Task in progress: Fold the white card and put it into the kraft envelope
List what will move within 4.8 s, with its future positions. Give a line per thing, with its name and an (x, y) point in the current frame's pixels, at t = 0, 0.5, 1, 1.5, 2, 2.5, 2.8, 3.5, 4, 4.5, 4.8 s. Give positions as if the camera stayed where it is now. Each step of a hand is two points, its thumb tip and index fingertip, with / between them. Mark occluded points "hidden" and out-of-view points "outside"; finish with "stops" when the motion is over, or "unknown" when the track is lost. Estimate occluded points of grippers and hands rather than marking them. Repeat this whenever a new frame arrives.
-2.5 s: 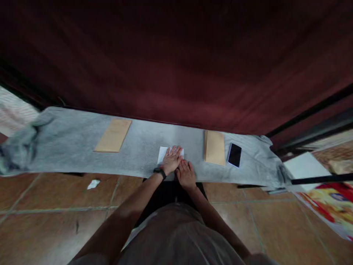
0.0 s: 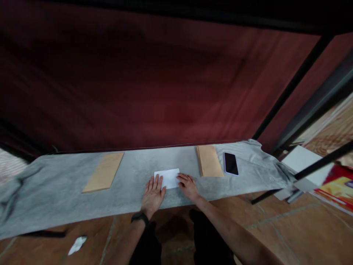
kraft envelope: (104, 172) (104, 172) (104, 172) (107, 172) (127, 165) (143, 168) (149, 167) (152, 171) (152, 177) stops
left hand: (163, 189)/(161, 178) (164, 191)/(162, 180) (124, 178)/(117, 173) (102, 181)/(87, 180) (125, 174)/(123, 170) (151, 175)/(149, 171) (156, 175)/(154, 172) (160, 185)/(157, 164) (159, 190)/(161, 166) (155, 187)/(158, 166) (152, 186)/(158, 166)
right hand: (180, 184)/(175, 179) (169, 186)/(167, 178) (165, 189)/(166, 178) (165, 189)/(165, 179) (165, 187)/(165, 177) (163, 171)/(162, 171) (161, 173)/(161, 172) (165, 174)/(163, 171) (162, 179)/(161, 177) (163, 176)/(163, 173) (165, 173)/(166, 171)

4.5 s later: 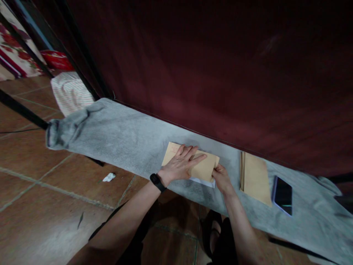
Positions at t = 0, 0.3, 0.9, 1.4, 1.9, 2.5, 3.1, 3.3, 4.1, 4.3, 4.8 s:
white folded card: (202, 182) (202, 182) (202, 182) (202, 182) (202, 182) (202, 182) (202, 182) (202, 182) (209, 173) (209, 172) (220, 161)
kraft envelope: (190, 162) (192, 162) (172, 155) (168, 150) stops
left hand: (192, 174)/(206, 156) (190, 172)/(206, 155) (170, 166)/(178, 143) (168, 161)/(173, 140) (191, 161)/(196, 152) (199, 183)/(200, 168) (200, 187)/(203, 175) (200, 189)/(200, 174) (190, 180)/(200, 176) (193, 178)/(199, 176) (201, 160)/(195, 148)
right hand: (206, 168)/(204, 163) (207, 166)/(207, 162) (194, 179)/(193, 168) (202, 176)/(207, 165) (198, 177)/(201, 166) (208, 179)/(211, 168) (204, 187)/(204, 173) (208, 186)/(210, 173) (205, 187)/(208, 173) (207, 185)/(207, 173) (222, 173)/(215, 172)

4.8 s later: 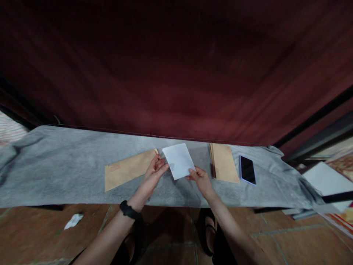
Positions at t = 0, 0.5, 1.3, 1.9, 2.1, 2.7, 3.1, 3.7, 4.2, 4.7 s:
white folded card: (179, 160) (180, 177) stops
left hand: (167, 164)/(162, 154) (175, 175)/(174, 168) (168, 168)/(176, 161) (187, 192)/(185, 177) (184, 193)/(183, 178) (174, 188)/(172, 175) (172, 185)/(173, 174) (178, 183)/(174, 169) (170, 184)/(170, 172) (181, 199)/(180, 184)
right hand: (189, 170)/(185, 172) (187, 173)/(187, 170) (190, 181)/(192, 185) (188, 177)/(184, 173) (180, 186)/(179, 174) (185, 184)/(189, 171) (181, 177)/(181, 167) (182, 178)/(181, 167) (188, 179)/(190, 168) (179, 187)/(178, 173)

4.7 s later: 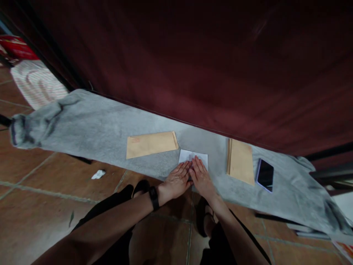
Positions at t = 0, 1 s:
left hand: (191, 183)/(192, 169) (186, 178)/(184, 163)
right hand: (191, 172)/(192, 159) (198, 177)/(200, 165)

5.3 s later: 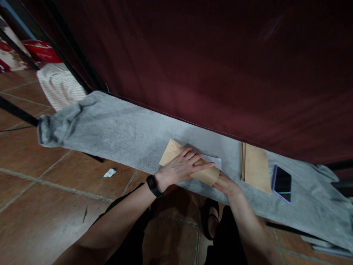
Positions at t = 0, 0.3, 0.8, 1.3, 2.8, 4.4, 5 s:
white folded card: (211, 161) (211, 161) (206, 166) (205, 165) (208, 158) (223, 153) (211, 162)
kraft envelope: (189, 164) (184, 157) (170, 149) (169, 149) (179, 152) (201, 143) (195, 145)
left hand: (193, 173)/(214, 164) (189, 168)/(206, 153) (176, 160)/(183, 137) (174, 161)/(184, 139) (182, 164)/(192, 141) (191, 145)/(190, 149) (199, 159)/(199, 156)
right hand: (202, 171)/(199, 165) (205, 170)/(199, 163) (220, 163)/(224, 159) (214, 169)/(217, 167) (213, 161)/(212, 159) (218, 155)/(215, 158) (217, 157)/(218, 156)

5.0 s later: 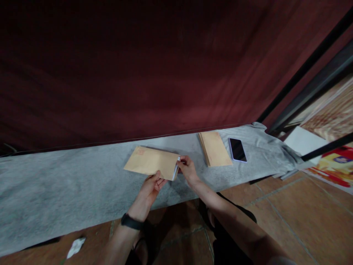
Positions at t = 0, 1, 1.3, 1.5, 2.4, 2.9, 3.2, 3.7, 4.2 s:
white folded card: (176, 169) (176, 172) (175, 173) (174, 173) (171, 179) hidden hidden hidden hidden
kraft envelope: (152, 162) (156, 163) (158, 162) (158, 161) (162, 161) (163, 162) stops
left hand: (162, 173)/(161, 170) (164, 175)/(162, 172) (170, 179)/(169, 174) (170, 179)/(169, 173) (160, 185)/(162, 176) (163, 186)/(171, 175) (165, 185)/(172, 179) (164, 173)/(166, 165) (168, 147)/(169, 140)
right hand: (177, 162)/(179, 160) (177, 161)/(180, 163) (178, 161)/(180, 163) (178, 162)/(179, 164) (179, 175)/(180, 178) (180, 178)/(183, 180) (180, 165)/(177, 165) (169, 177)/(167, 165) (168, 176)/(167, 165)

